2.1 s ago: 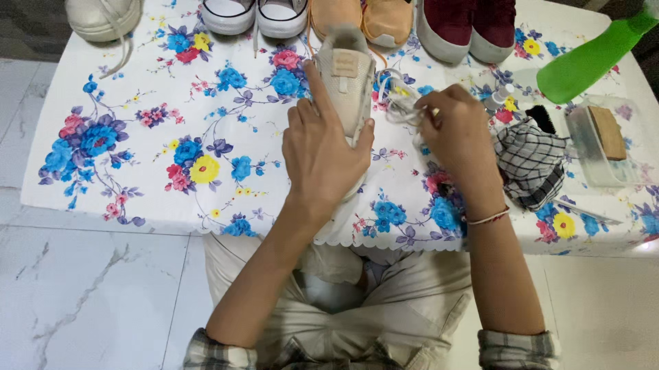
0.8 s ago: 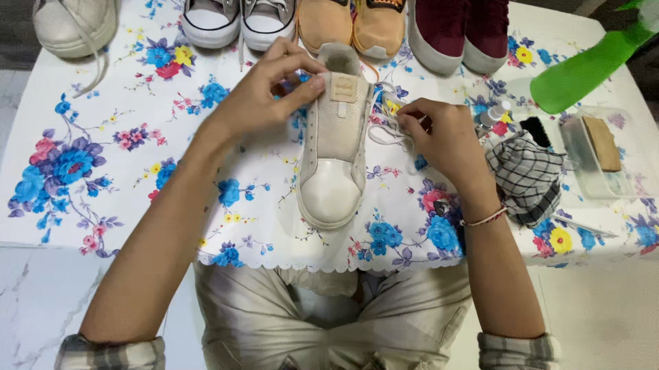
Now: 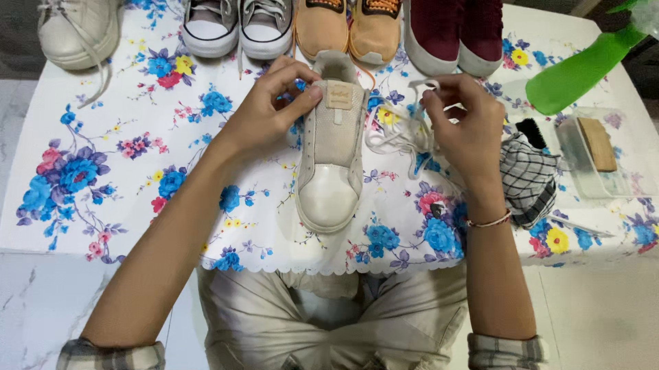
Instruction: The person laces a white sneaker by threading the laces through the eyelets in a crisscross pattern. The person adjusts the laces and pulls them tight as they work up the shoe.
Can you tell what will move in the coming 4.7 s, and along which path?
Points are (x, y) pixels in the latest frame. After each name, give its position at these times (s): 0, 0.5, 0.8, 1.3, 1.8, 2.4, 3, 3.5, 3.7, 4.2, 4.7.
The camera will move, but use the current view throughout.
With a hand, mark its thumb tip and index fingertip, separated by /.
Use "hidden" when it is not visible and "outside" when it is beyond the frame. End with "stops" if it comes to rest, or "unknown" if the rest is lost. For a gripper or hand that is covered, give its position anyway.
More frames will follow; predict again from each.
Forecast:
white shoelace: (402, 131) (390, 130) (389, 132) (396, 137) (392, 138) (382, 127) (386, 138) (385, 138) (387, 135) (387, 133) (386, 128)
left hand: (319, 91)/(322, 89) (318, 88)/(321, 91) (317, 89)/(322, 83) (316, 90)/(322, 85) (317, 92)/(321, 86) (317, 90)/(320, 86) (321, 102)/(317, 114) (331, 172)/(336, 178) (338, 180)/(357, 172) (349, 175)/(349, 172) (343, 172)/(344, 170)
right hand: (430, 93)/(431, 89) (411, 128)/(406, 122) (412, 134)/(402, 114) (423, 126)/(428, 104) (410, 136)/(426, 116) (390, 148)/(388, 138) (380, 181)/(380, 164) (367, 181)/(368, 181) (361, 179)/(364, 181) (357, 178)/(359, 179) (360, 163)/(362, 171)

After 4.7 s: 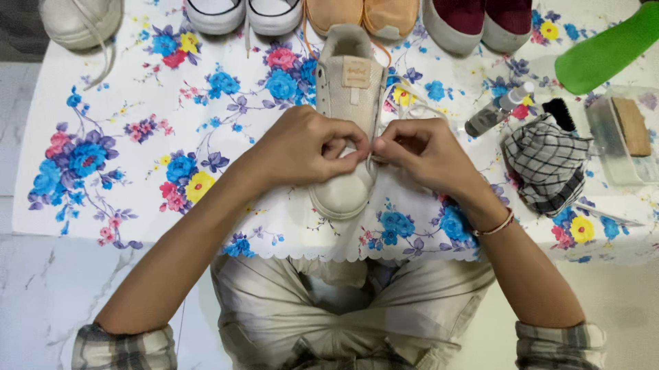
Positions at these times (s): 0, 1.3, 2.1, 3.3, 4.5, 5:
white shoelace: (404, 109) (373, 152) (370, 148) (371, 150) (368, 146) (356, 134)
left hand: (357, 156)/(358, 154) (295, 138)/(296, 147) (246, 103)/(251, 91) (318, 94)/(323, 96) (326, 116)/(332, 112) (265, 89)/(273, 86)
right hand: (375, 147)/(377, 155) (387, 142)/(383, 149) (387, 139)/(386, 149) stops

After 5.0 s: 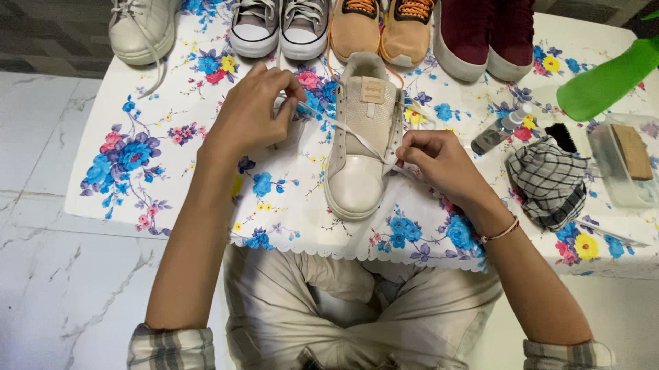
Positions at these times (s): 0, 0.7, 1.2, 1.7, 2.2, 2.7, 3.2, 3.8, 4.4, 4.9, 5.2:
white shoelace: (369, 147) (373, 154) (375, 154) (360, 144) (348, 156) (348, 155) (347, 157) (348, 158) (358, 157) (347, 161) (340, 163)
left hand: (291, 104)/(298, 102) (368, 156)/(378, 134) (357, 140)/(363, 139) (319, 126)/(322, 121) (300, 103)/(296, 111) (303, 126)/(300, 124) (335, 125)/(340, 110) (337, 121)/(339, 110) (339, 130)/(337, 125) (346, 150)/(332, 157) (335, 143)/(333, 156)
right hand: (399, 150)/(400, 163) (399, 152)/(394, 160) (398, 154)/(393, 160) (400, 153)/(395, 160) (399, 153)/(396, 162) (391, 148)/(392, 161) (396, 126)/(393, 114) (371, 121)/(372, 110) (465, 137)/(460, 129) (388, 163)/(388, 151) (355, 148)/(351, 139)

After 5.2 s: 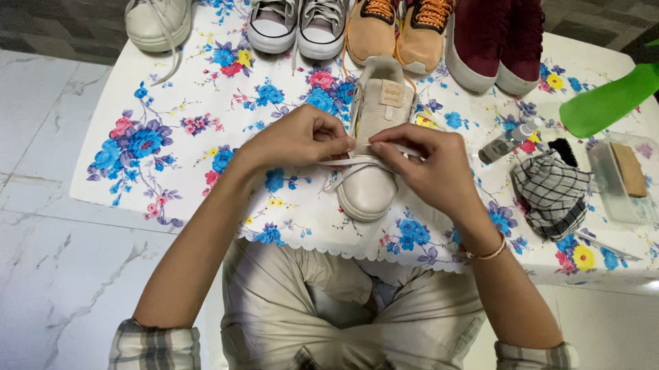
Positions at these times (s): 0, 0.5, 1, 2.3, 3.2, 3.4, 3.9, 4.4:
white shoelace: (357, 162) (343, 188) (332, 191) (352, 177) (349, 178) (353, 174) (342, 172) (359, 168)
left hand: (353, 142)/(349, 155) (345, 147)/(348, 155) (347, 148)/(352, 154) (342, 152)/(343, 149) (353, 159)/(358, 141) (355, 166)/(355, 152) (322, 132)/(324, 131) (340, 155)/(349, 139)
right hand: (374, 148)/(370, 139) (373, 173)/(370, 167) (360, 158)/(361, 156) (392, 153)/(405, 147) (400, 144)/(408, 142) (400, 146)/(407, 144) (401, 144)/(407, 140) (399, 152)/(406, 144)

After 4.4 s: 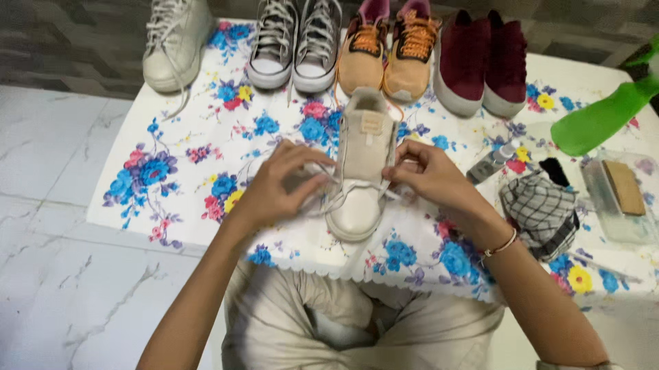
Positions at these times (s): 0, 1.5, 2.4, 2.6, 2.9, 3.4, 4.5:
white shoelace: (341, 191) (338, 185) (332, 183) (333, 180) (339, 183) (330, 177) (333, 177)
left hand: (323, 179)/(331, 165) (324, 170)/(327, 169) (297, 169)/(313, 147) (339, 186)/(344, 172) (329, 171)/(335, 167) (277, 154)/(279, 151) (309, 162)/(312, 162)

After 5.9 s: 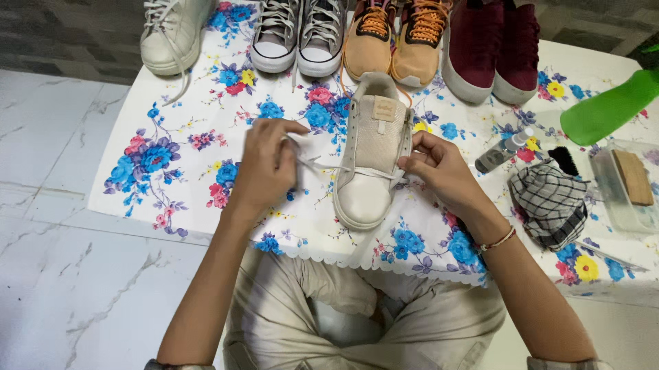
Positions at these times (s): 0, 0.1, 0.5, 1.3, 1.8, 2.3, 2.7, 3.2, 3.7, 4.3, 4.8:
white shoelace: (329, 169) (335, 167) (347, 170) (338, 165) (328, 184) (328, 181) (336, 173) (348, 171) (355, 172) (365, 172) (388, 176)
left hand: (288, 146)/(307, 137) (313, 152)/(327, 145) (344, 169)/(347, 166) (313, 155)/(315, 154) (317, 155)/(306, 187) (309, 165)/(308, 164) (338, 128)/(340, 120) (376, 128)/(379, 123) (366, 138)/(369, 135) (378, 152)/(380, 149) (393, 166)/(388, 165)
right hand: (399, 164)/(403, 156) (398, 164)/(403, 155) (396, 162)/(401, 156) (398, 163)/(402, 154) (398, 162)/(404, 156) (400, 159)/(408, 154) (415, 140)/(403, 150) (394, 164)/(398, 161) (457, 125)/(416, 146) (396, 166)/(401, 161) (403, 167)/(404, 163)

